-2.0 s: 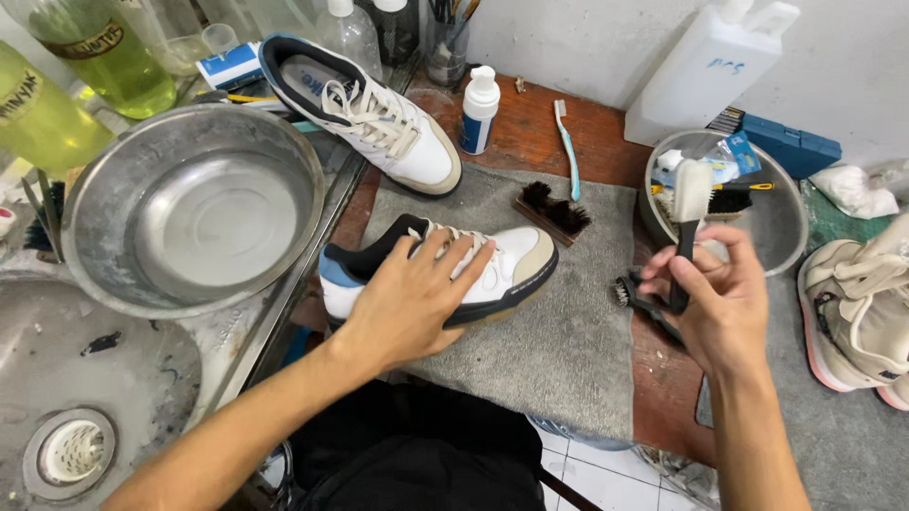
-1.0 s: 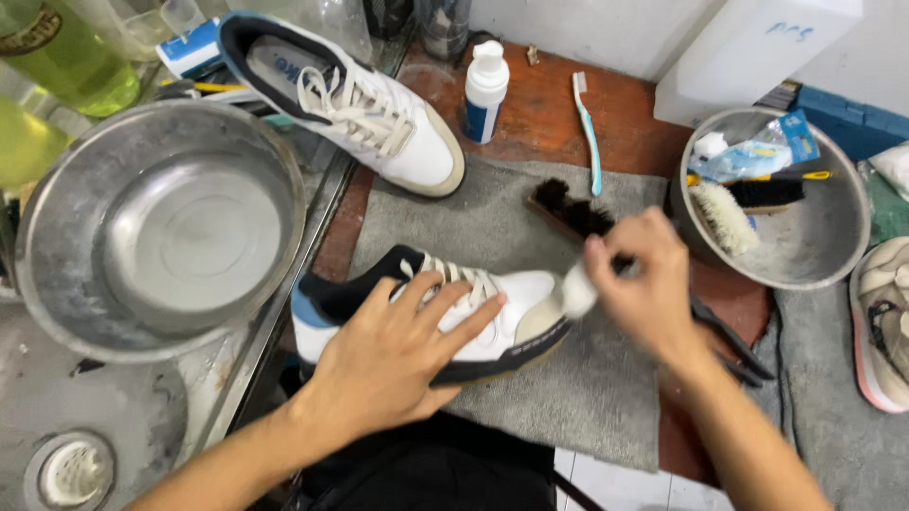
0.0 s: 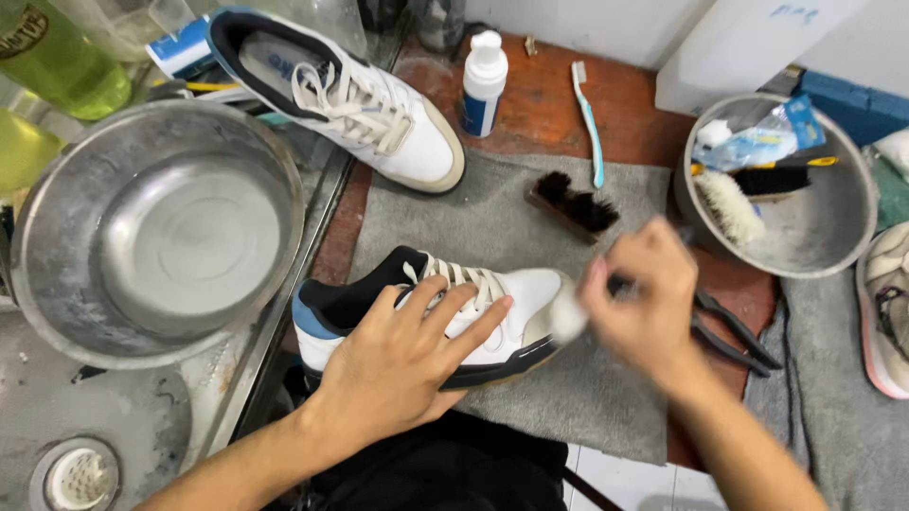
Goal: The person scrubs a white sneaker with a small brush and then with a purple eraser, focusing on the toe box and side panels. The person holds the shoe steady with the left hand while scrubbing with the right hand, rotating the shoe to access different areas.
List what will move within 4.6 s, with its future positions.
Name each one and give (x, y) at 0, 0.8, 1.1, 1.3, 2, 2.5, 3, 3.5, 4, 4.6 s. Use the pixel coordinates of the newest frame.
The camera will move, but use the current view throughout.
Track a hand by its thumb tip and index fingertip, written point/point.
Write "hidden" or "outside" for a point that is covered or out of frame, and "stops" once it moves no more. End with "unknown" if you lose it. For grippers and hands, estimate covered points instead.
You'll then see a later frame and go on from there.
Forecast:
small brush with white head and black handle: (588, 301) (592, 280) (595, 279) (605, 281) (583, 293) (588, 284) (597, 273) (579, 306) (603, 268) (603, 270)
left hand: (463, 395)/(507, 298) (470, 384)/(505, 288) (474, 380)/(507, 285) (470, 386)/(506, 288) stops
right hand: (597, 260)/(607, 289) (588, 253)/(591, 277) (587, 253)/(592, 276) (605, 239)/(610, 276) (573, 263)/(584, 291) (591, 250)/(593, 263) (598, 247)/(599, 237) (583, 272)/(593, 266) (615, 242)/(631, 238) (613, 249)/(622, 239)

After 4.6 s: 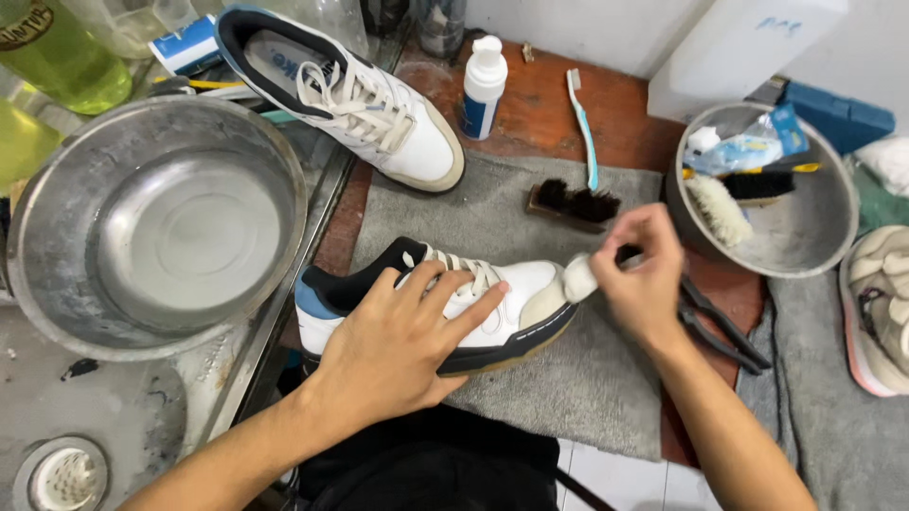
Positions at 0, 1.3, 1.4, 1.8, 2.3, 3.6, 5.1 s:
white sneaker with beige toe and blue heel: (435, 312) (437, 316) (432, 317) (431, 319) (439, 316) (451, 315) (453, 328)
small brush with white head and black handle: (599, 267) (603, 269) (576, 312) (569, 319) (607, 263) (615, 242) (610, 259)
left hand: (467, 380)/(501, 283) (468, 381)/(505, 289) (468, 382)/(508, 291) (468, 386)/(508, 294) (468, 383)/(507, 291) (484, 389)/(521, 314) (496, 373)/(509, 333)
right hand: (609, 247)/(618, 236) (613, 247)/(625, 237) (583, 280)/(591, 276) (570, 292)/(571, 283) (620, 241)/(612, 234) (632, 207)/(599, 261) (610, 234)/(615, 258)

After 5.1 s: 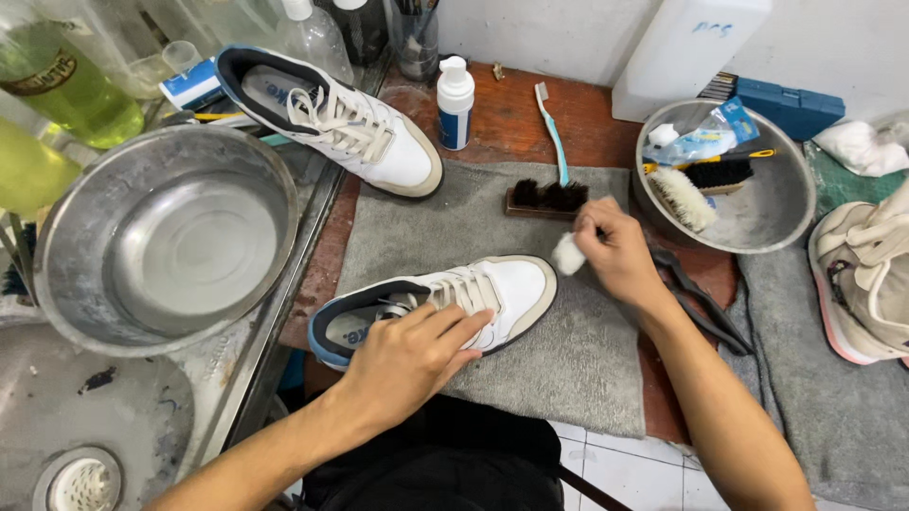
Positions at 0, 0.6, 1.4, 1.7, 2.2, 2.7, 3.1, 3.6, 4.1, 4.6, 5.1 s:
white sneaker with beige toe and blue heel: (433, 312) (457, 305) (484, 295) (500, 290) (479, 249) (446, 305) (448, 295) (442, 295) stops
small brush with white head and black handle: (581, 246) (639, 279) (637, 325) (637, 324) (649, 250) (600, 282) (611, 292) (599, 258) (577, 263) (572, 272) (580, 259)
left hand: (476, 353)/(485, 313) (459, 357)/(473, 330) (539, 389)/(593, 289) (538, 377)/(595, 310) (572, 293)/(588, 169) (545, 376)/(553, 276) (552, 345)/(565, 250) (538, 346)/(558, 261) (529, 334)/(539, 259) stops
right hand: (579, 223)/(585, 244) (614, 240)/(606, 286) (634, 288)/(627, 309) (634, 288)/(633, 315) (675, 189)/(622, 238) (576, 237)/(593, 274) (593, 244)/(603, 277) (599, 222)/(607, 248) (570, 235)/(576, 255) (565, 235)/(559, 260) (581, 230)/(578, 250)

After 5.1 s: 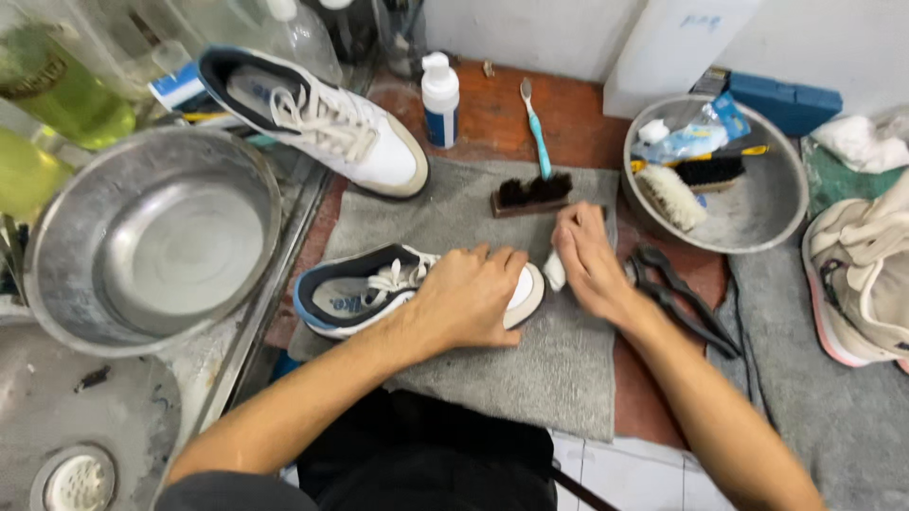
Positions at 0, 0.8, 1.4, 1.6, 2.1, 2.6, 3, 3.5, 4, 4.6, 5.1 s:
white sneaker with beige toe and blue heel: (420, 294) (422, 308) (405, 346) (403, 355) (409, 329) (420, 358) (414, 348) (419, 338) stops
small brush with white head and black handle: (564, 260) (561, 256) (541, 293) (541, 305) (576, 267) (563, 239) (505, 252) (520, 231) (528, 225) (519, 235) (532, 238)
left hand: (514, 334)/(517, 263) (474, 326)/(469, 208) (442, 405)/(402, 342) (390, 372)/(395, 322) (482, 323)/(451, 262) (475, 311)/(464, 216) (465, 308)/(464, 221) stops
right hand: (564, 231)/(562, 251) (560, 225)/(567, 247) (538, 247)/(526, 292) (552, 258)/(524, 296) (608, 227)/(559, 260) (585, 213)/(543, 234) (481, 257)/(484, 236) (516, 217)/(517, 223) (523, 211)/(520, 212) (509, 224)/(508, 219) (498, 250)/(519, 225)

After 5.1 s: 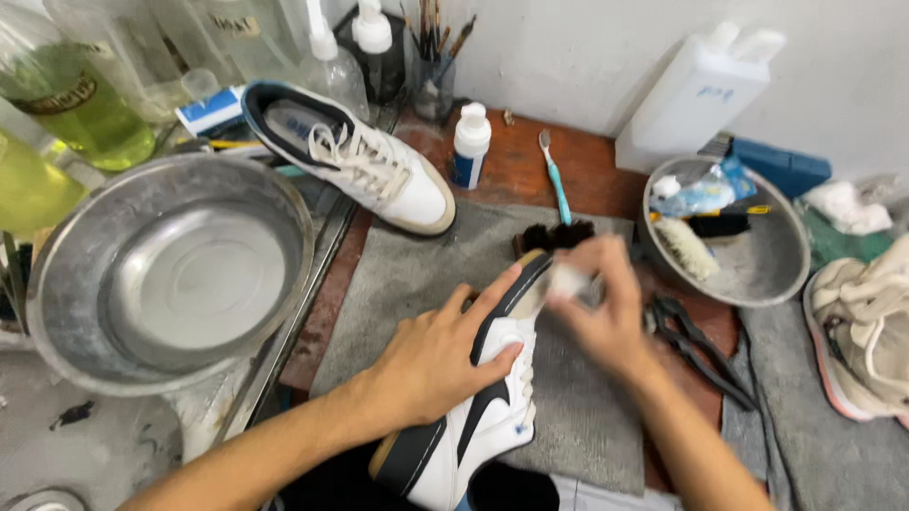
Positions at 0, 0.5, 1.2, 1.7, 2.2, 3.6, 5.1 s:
white sneaker with beige toe and blue heel: (466, 386) (467, 387) (465, 383) (468, 379) (466, 386) (464, 382) (451, 376)
small brush with white head and black handle: (581, 285) (555, 302) (574, 282) (562, 273) (575, 267) (571, 263) (582, 269)
left hand: (519, 348)/(516, 264) (521, 349)/(520, 265) (515, 346)/(515, 264) (512, 340)/(510, 258) (511, 353)/(512, 267) (506, 346)/(503, 261) (488, 317)/(482, 239)
right hand: (547, 295)/(566, 271) (519, 341)/(527, 294) (541, 290)/(559, 269) (540, 290)/(543, 266) (543, 285)/(548, 242) (541, 267)/(544, 232) (576, 271)/(569, 245)

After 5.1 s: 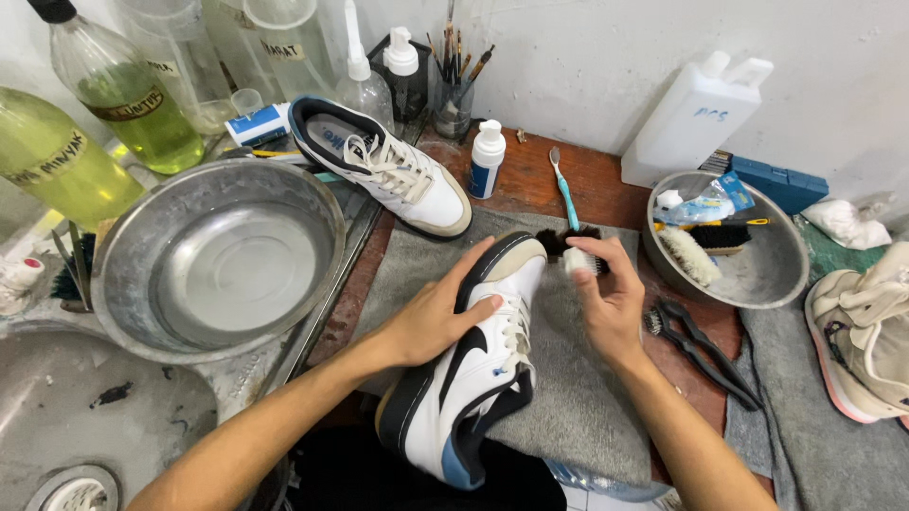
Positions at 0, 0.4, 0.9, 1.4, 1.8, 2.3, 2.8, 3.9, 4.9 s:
white sneaker with beige toe and blue heel: (466, 355) (468, 361) (480, 374) (487, 380) (483, 380) (487, 377) (485, 381) (480, 375) (477, 396)
small brush with white head and black handle: (585, 263) (572, 268) (574, 266) (589, 268) (575, 269) (584, 261) (572, 270) (564, 261) (578, 283)
left hand: (500, 299)/(495, 234) (508, 328)/(499, 265) (524, 339)/(505, 261) (535, 347)/(518, 267) (529, 343)/(516, 268) (523, 338)/(505, 269) (528, 343)/(509, 271) (511, 324)/(496, 267) (534, 371)/(537, 292)
right hand: (579, 263)/(573, 241) (563, 263)/(553, 251) (565, 260)/(554, 255) (575, 267)/(559, 255) (562, 266)/(549, 256) (568, 257)/(563, 245) (554, 262)/(542, 253) (557, 256)/(544, 250) (558, 283)/(552, 262)

